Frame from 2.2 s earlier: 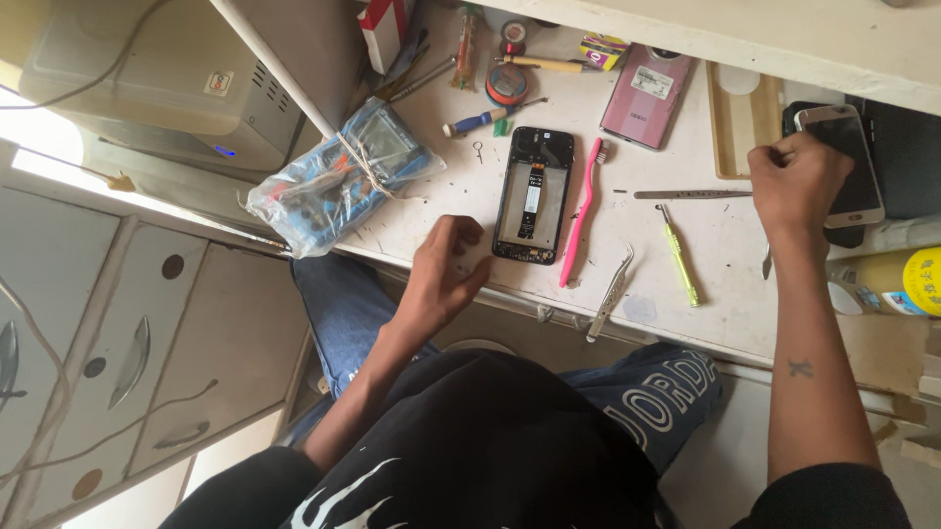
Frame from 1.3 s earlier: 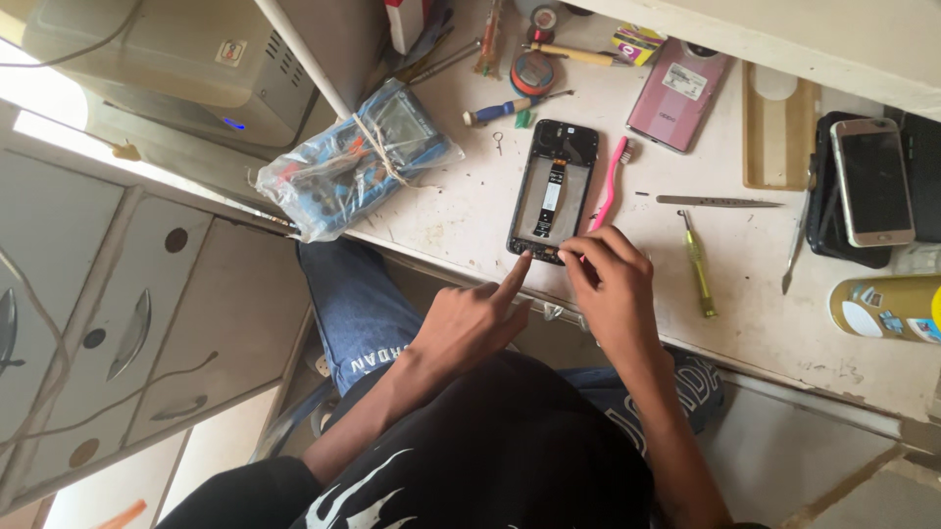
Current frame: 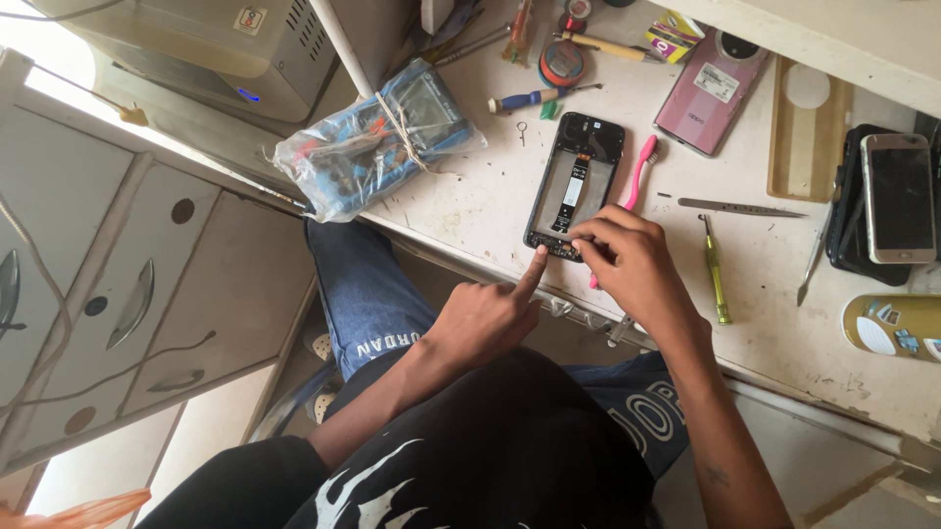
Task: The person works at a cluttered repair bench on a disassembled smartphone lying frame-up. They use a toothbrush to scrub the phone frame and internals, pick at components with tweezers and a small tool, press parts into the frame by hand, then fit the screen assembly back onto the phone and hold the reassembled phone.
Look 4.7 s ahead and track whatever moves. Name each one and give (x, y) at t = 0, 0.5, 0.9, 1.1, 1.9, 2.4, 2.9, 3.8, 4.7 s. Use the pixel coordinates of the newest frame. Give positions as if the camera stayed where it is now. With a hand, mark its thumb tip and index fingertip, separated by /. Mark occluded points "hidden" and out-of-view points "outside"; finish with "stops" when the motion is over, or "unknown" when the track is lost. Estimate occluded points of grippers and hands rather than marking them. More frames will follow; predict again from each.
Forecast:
small yellow-green screwdriver: (715, 270) (715, 270) (707, 264) (721, 265) (613, 243) (608, 237) (604, 236) (600, 242) (594, 238)
left hand: (536, 307)/(537, 244) (531, 310)/(536, 253) (534, 312)/(539, 255) (542, 309)/(546, 249) (550, 296)/(556, 241) (546, 295)/(556, 241) (548, 292)/(556, 240) (546, 291)/(556, 239) (540, 291)/(546, 239)
right hand: (575, 242)/(573, 236) (641, 295)/(665, 307) (707, 291)/(722, 293) (724, 279)/(739, 277) (627, 246)/(635, 239) (619, 241)/(625, 227) (608, 240)/(618, 228) (602, 245)/(619, 235) (596, 241)/(613, 229)

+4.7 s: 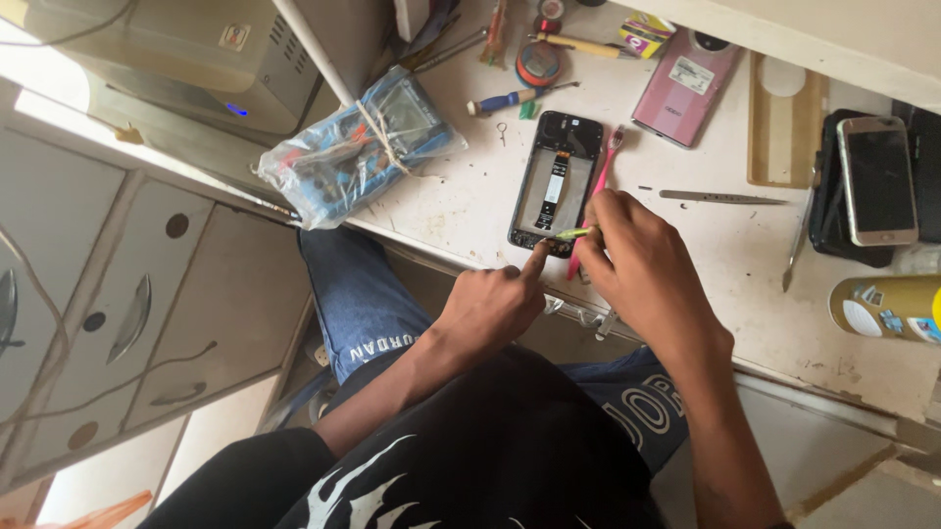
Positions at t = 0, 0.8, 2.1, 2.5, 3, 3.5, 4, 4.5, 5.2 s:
small yellow-green screwdriver: (578, 232) (550, 221) (529, 243) (565, 227) (555, 232) stops
right hand: (583, 236)/(599, 224) (546, 223)/(560, 210) (524, 232)/(546, 243) (562, 218)/(580, 226) (557, 224)/(571, 225) (556, 226)/(565, 225) (571, 229)/(577, 222) stops

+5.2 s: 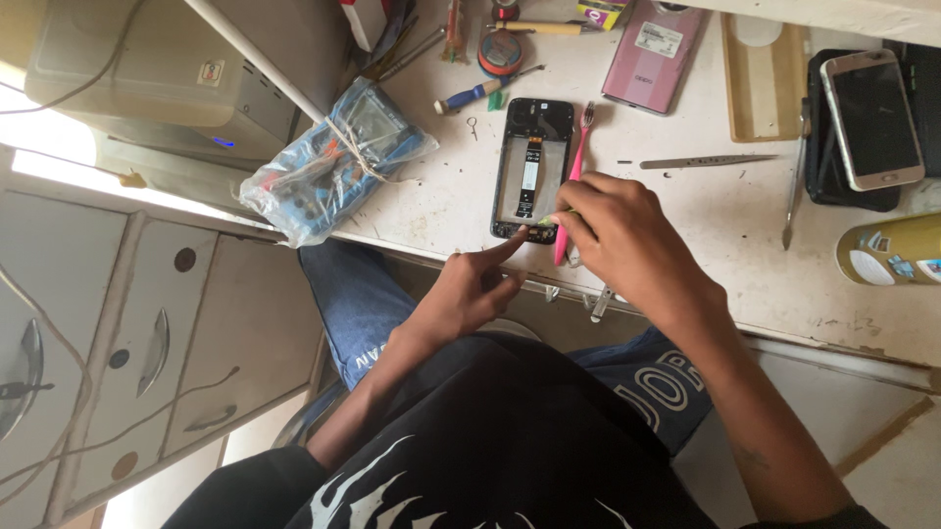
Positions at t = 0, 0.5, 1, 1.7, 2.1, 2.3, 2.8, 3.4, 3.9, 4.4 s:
small yellow-green screwdriver: (550, 219) (547, 219) (546, 220) (543, 220) (543, 221) (543, 220) (568, 225) (572, 239) (567, 240) (560, 240)
left hand: (517, 279)/(526, 224) (498, 282)/(524, 229) (505, 274)/(517, 233) (515, 279)/(519, 229) (516, 280)/(520, 228) (518, 276)/(523, 226) (512, 278)/(518, 219) (500, 266)/(505, 220) stops
right hand: (555, 217)/(567, 211) (550, 217)/(563, 213) (548, 215)/(565, 214) (549, 215)/(565, 216) (546, 216)/(564, 218) (548, 217)/(562, 217) (570, 228)/(579, 218) (566, 240)/(575, 233) (563, 238)/(568, 235) (558, 241)/(565, 233)

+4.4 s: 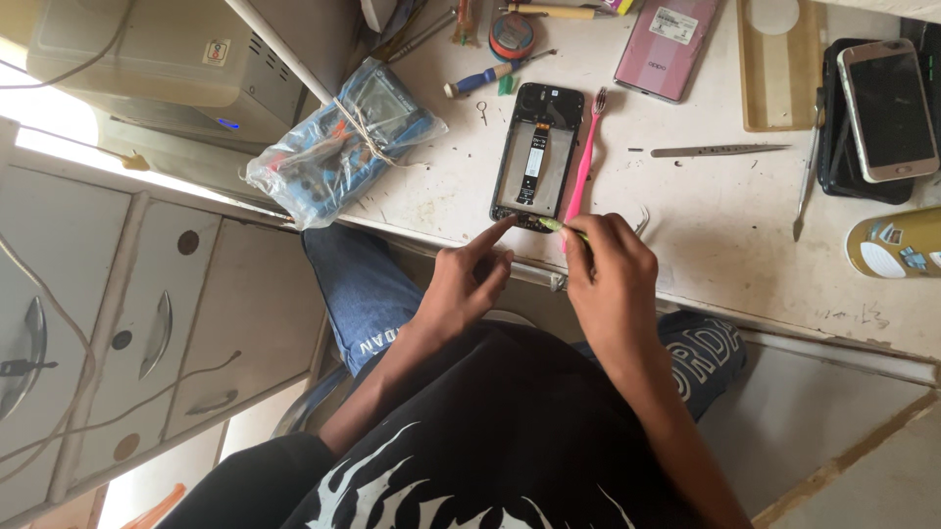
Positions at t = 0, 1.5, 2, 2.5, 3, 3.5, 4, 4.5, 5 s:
small yellow-green screwdriver: (566, 229) (548, 237) (567, 242) (567, 223) (561, 217) (562, 217) (565, 216) (563, 215) (550, 211)
right hand: (565, 231)/(571, 222) (549, 257)/(553, 241) (574, 256)/(575, 240) (570, 228)/(572, 215) (563, 222)/(563, 212) (562, 224)/(563, 215) (566, 219)/(568, 210) (567, 219)/(567, 209) (558, 213)/(561, 207)

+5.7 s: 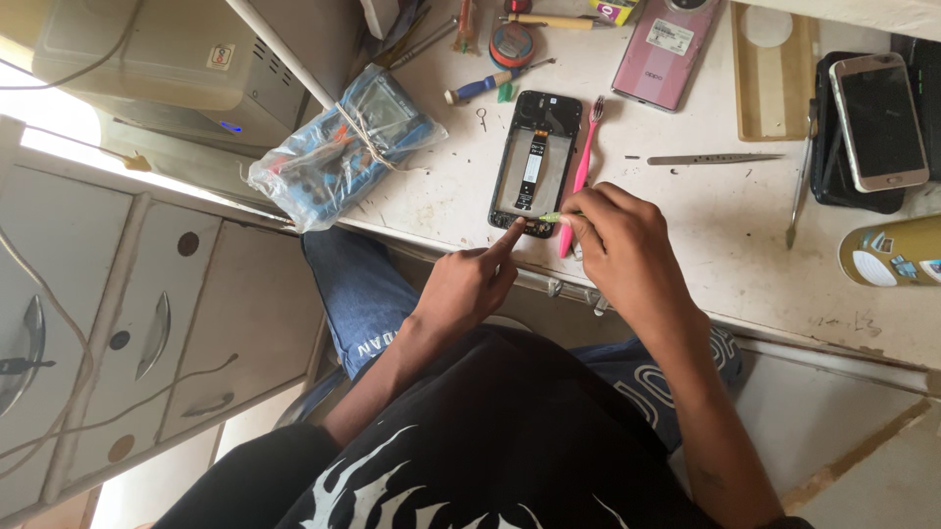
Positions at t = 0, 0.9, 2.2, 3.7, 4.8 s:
small yellow-green screwdriver: (562, 217) (562, 218) (549, 202) (548, 207) (540, 202)
left hand: (509, 269)/(520, 214) (505, 265)/(523, 216) (510, 256)/(514, 214) (498, 232)/(532, 220) (451, 223)/(475, 220)
right hand: (563, 217)/(567, 208) (565, 218)/(567, 209) (546, 204)/(560, 203) (547, 209)/(563, 212) (541, 204)/(557, 207)

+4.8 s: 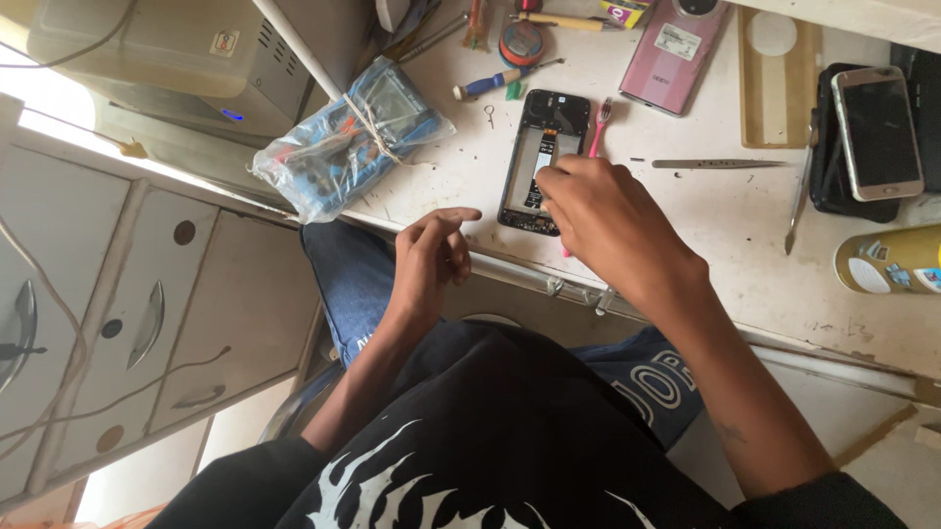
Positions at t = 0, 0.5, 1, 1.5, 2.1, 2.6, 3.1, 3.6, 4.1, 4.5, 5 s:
small yellow-green screwdriver: (543, 201) (535, 195) (531, 199) (518, 162) hidden hidden (541, 162) hidden hidden hidden hidden
left hand: (452, 221)/(476, 218) (506, 257)/(512, 226) (509, 257)/(513, 222) (507, 260)/(513, 219) (505, 256)/(515, 217) (505, 257)/(516, 218) (503, 260)/(516, 222) (501, 262)/(512, 225) (503, 264)/(518, 225) stops
right hand: (544, 203)/(560, 208) (545, 202)/(550, 201) (550, 205)/(538, 205) (540, 189)/(529, 189) (522, 190)/(515, 191) (532, 192)/(532, 193) (559, 199)/(553, 195) (547, 220)/(532, 206) (550, 219)/(539, 204) (560, 213)/(564, 214) (562, 217)/(567, 210)

